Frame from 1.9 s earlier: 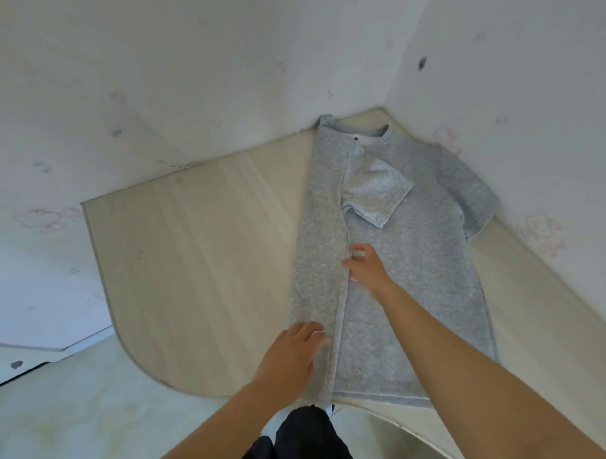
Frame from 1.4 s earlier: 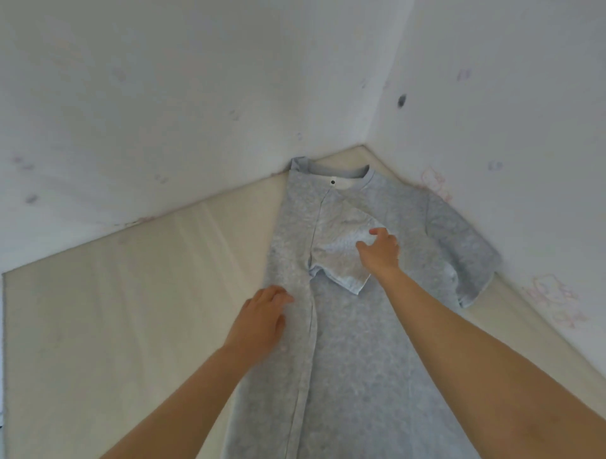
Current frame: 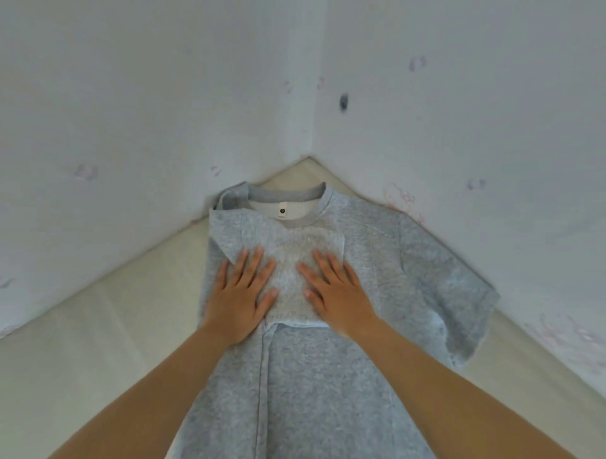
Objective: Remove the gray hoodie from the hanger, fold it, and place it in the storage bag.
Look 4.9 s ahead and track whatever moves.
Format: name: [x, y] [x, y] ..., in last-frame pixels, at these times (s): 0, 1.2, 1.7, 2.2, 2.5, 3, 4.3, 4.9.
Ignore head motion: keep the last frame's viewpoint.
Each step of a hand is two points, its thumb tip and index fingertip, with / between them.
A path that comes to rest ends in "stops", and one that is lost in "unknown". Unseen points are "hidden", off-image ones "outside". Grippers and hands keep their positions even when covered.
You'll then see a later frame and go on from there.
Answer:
gray short-sleeved shirt: [317, 341] [339, 377] [363, 358] [325, 352] [312, 354] [301, 375] outside outside
left hand: [273, 292]/[268, 259] [415, 341]/[418, 296] [418, 272]/[411, 274] [319, 286]/[306, 271] [318, 229]/[315, 232] [281, 294]/[289, 265] outside outside
right hand: [310, 290]/[301, 260] [464, 311]/[468, 319] [502, 276]/[506, 259] [314, 335]/[291, 303] [290, 309]/[280, 266] [338, 416]/[340, 362] outside outside

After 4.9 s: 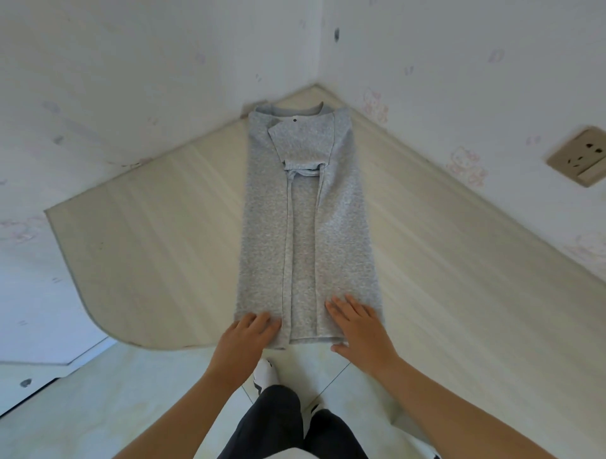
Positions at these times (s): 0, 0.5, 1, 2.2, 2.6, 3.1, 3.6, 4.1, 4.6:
gray short-sleeved shirt: [306, 227] [307, 229] [309, 236] [303, 237] [305, 241] [311, 233] [302, 234] [302, 237] [376, 293]
left hand: [246, 367]/[272, 331] [259, 335]/[275, 329] [265, 253]/[254, 254] [255, 343]/[272, 293] [243, 304]/[261, 303] [238, 182]/[243, 189] [283, 207]/[278, 193] [268, 213]/[256, 200] [355, 238]/[360, 233]
right hand: [333, 366]/[330, 313] [340, 348]/[335, 339] [351, 259]/[354, 260] [357, 323]/[336, 278] [368, 299]/[361, 309] [373, 179]/[375, 188] [323, 207]/[326, 191] [347, 212]/[356, 199] [462, 302]/[460, 286]

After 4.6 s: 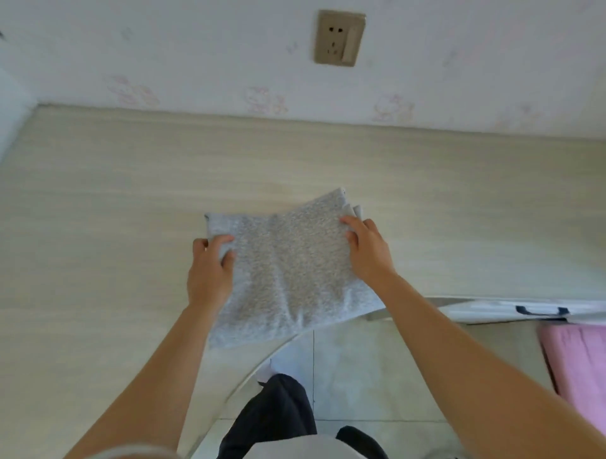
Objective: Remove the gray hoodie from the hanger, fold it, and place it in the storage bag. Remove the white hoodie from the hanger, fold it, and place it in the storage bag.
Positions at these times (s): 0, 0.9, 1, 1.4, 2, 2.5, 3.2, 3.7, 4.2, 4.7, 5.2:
gray short-sleeved shirt: [289, 273] outside outside outside outside outside outside hidden hidden hidden hidden
left hand: [230, 248]/[231, 238] outside outside outside outside outside unknown
right hand: [352, 229]/[342, 217] outside outside outside outside outside unknown

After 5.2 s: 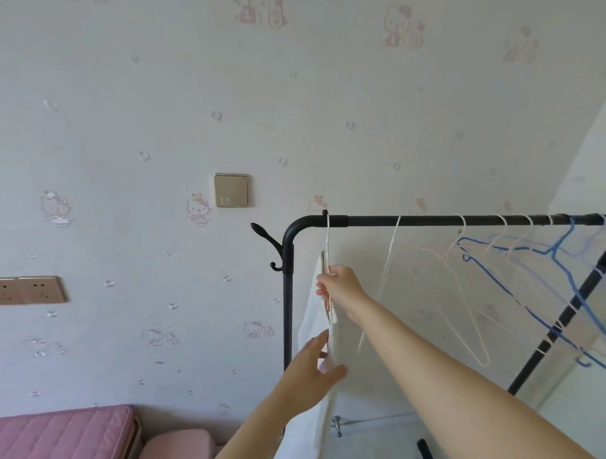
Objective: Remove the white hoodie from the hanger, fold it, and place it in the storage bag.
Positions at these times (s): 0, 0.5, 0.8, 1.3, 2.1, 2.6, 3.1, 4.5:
white sweatshirt: [311, 379] [337, 378] [369, 394] [387, 437] [304, 438] [224, 421] [250, 415] outside
white wire hanger: [329, 282] [351, 272] [373, 278] [437, 329] [396, 362] [370, 321] [383, 312] [366, 377]
left hand: [345, 364]/[344, 330] [317, 332]/[322, 321] [322, 305]/[319, 292] [334, 298]/[332, 308] [262, 296]/[264, 309] [257, 301]/[251, 319] [257, 292]/[252, 312] outside
right hand: [322, 280]/[320, 278] [344, 265]/[342, 266] [367, 262]/[373, 274] [424, 307]/[455, 324] [423, 361]/[428, 372] [391, 282]/[387, 307] [389, 260]/[388, 264] outside

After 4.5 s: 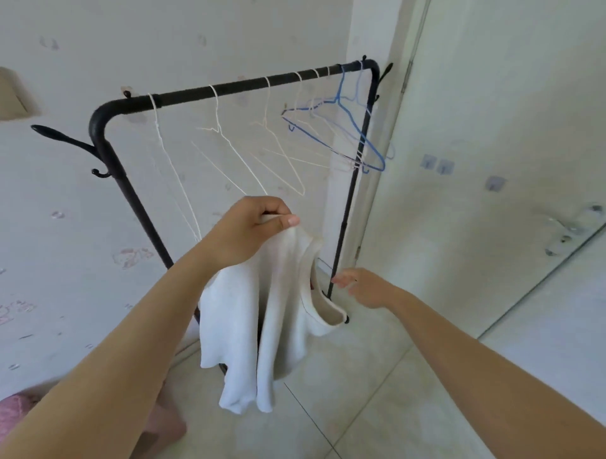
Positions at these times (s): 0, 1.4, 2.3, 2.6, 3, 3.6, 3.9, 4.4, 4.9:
white sweatshirt: [260, 312] outside hidden hidden outside outside outside outside hidden
left hand: [297, 218]/[288, 232] outside unknown

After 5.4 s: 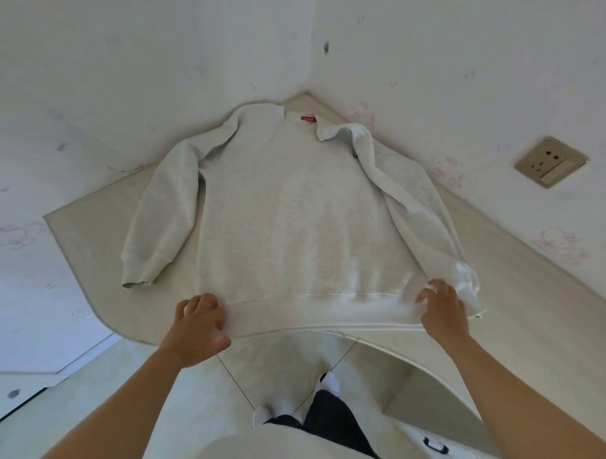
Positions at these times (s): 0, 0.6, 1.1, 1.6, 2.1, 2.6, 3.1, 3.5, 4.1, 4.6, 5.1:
white sweatshirt: [298, 222] [301, 227] [288, 222] [241, 204] [281, 216] [301, 210] [296, 199] [307, 183] [313, 195] [318, 195] [319, 197]
left hand: [224, 337]/[219, 327] [204, 282]/[207, 275] [148, 280]/[146, 258] [87, 174]/[94, 179] [153, 150]/[155, 141] [237, 166]/[246, 163] [222, 124]/[236, 123] [233, 123]/[247, 124] [249, 111]/[245, 114] [249, 117]/[255, 116] [289, 138]/[290, 134]
right hand: [433, 317]/[419, 306] [332, 256]/[319, 252] [221, 238]/[210, 234] [92, 236]/[117, 175] [258, 50]/[250, 56] [330, 169]/[330, 179] [322, 167]/[321, 165] [356, 93]/[355, 98] [372, 132]/[376, 141] [391, 139]/[393, 144] [382, 147]/[390, 148]

